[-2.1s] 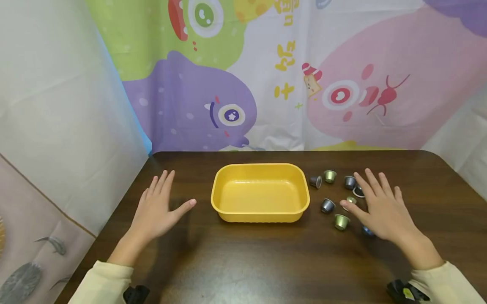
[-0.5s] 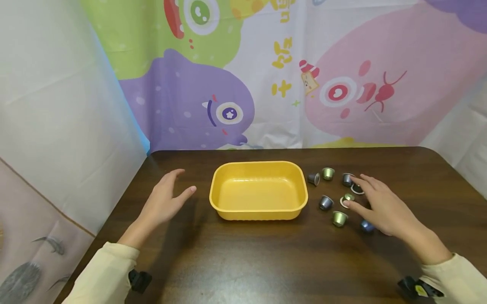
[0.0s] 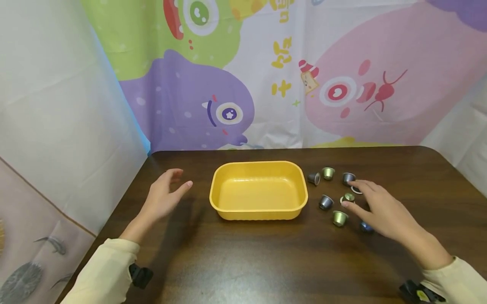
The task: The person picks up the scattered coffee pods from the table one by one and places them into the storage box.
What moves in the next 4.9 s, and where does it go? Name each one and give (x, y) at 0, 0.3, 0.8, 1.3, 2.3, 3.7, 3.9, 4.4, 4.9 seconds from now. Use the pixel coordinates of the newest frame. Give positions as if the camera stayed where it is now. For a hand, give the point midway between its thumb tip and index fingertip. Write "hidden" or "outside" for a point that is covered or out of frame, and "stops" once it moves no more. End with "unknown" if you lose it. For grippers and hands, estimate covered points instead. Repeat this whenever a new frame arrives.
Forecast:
yellow plastic storage box: (259, 191) (259, 191) (259, 191) (259, 191) (259, 191) (259, 192) (259, 192) (258, 196) (259, 201)
left hand: (188, 175) (187, 174) (191, 173) (200, 174) (210, 179) (214, 182) (214, 184) (213, 188) (213, 190)
right hand: (338, 190) (335, 195) (331, 201) (328, 205) (325, 213) (326, 218) stops

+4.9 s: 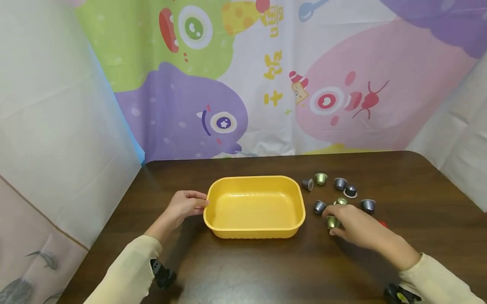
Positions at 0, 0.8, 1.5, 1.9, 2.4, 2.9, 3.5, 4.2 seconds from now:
green coffee pod: (333, 222) (330, 216) (318, 205) (312, 202) (303, 197) (290, 193) (276, 191) (256, 191)
right hand: (319, 221) (315, 216) (305, 205) (299, 203) (293, 197) (280, 193) (267, 192) (249, 191)

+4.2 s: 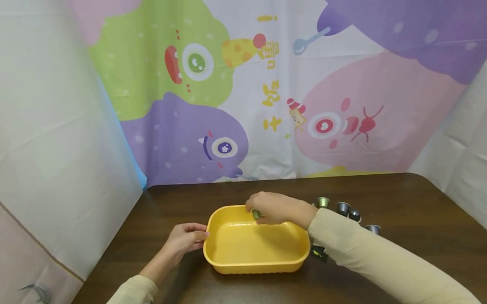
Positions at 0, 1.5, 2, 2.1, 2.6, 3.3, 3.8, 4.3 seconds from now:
green coffee pod: (257, 214) (234, 225) (230, 229) (229, 230) (226, 227) stops
right hand: (250, 214) (229, 223) (226, 228) (225, 227) (222, 227) (223, 223) (227, 219) (236, 214)

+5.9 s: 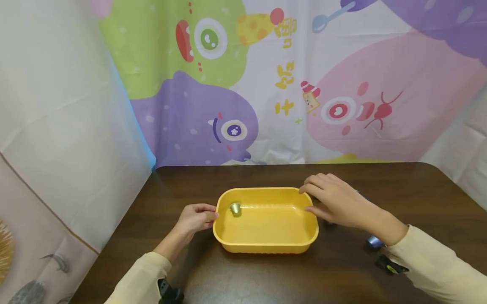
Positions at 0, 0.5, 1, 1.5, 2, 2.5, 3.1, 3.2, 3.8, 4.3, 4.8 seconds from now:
blue-gray coffee pod: (330, 219) (330, 219) (330, 219) (330, 219) (330, 219) (330, 219) (327, 223) (327, 222) (331, 209) (333, 206) (330, 204)
right hand: (298, 200) (316, 203) (331, 209) (333, 217) (325, 219) (318, 218) (319, 221) (319, 220) (320, 209) (322, 205) (320, 203)

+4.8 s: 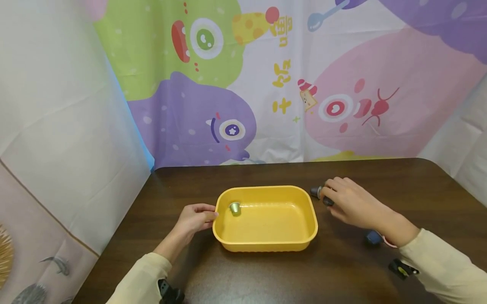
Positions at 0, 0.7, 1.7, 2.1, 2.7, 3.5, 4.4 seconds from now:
blue-gray coffee pod: (328, 201) (321, 196) (313, 188) (308, 185) (301, 183) (287, 182) (263, 185)
right hand: (319, 200) (312, 195) (305, 188) (302, 185) (294, 183) (279, 182) (259, 186)

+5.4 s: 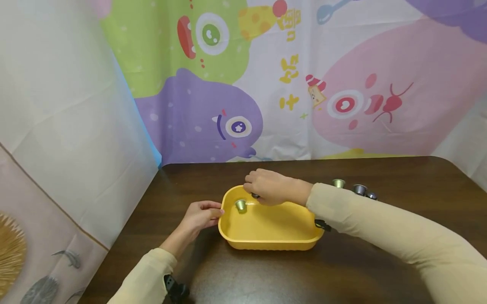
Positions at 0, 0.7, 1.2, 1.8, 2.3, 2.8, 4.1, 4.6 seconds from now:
blue-gray coffee pod: (256, 195) (249, 205) (251, 208) (255, 207) stops
right hand: (252, 194) (244, 201) (246, 204) (248, 199) (255, 194) (272, 193) (310, 198) (329, 204)

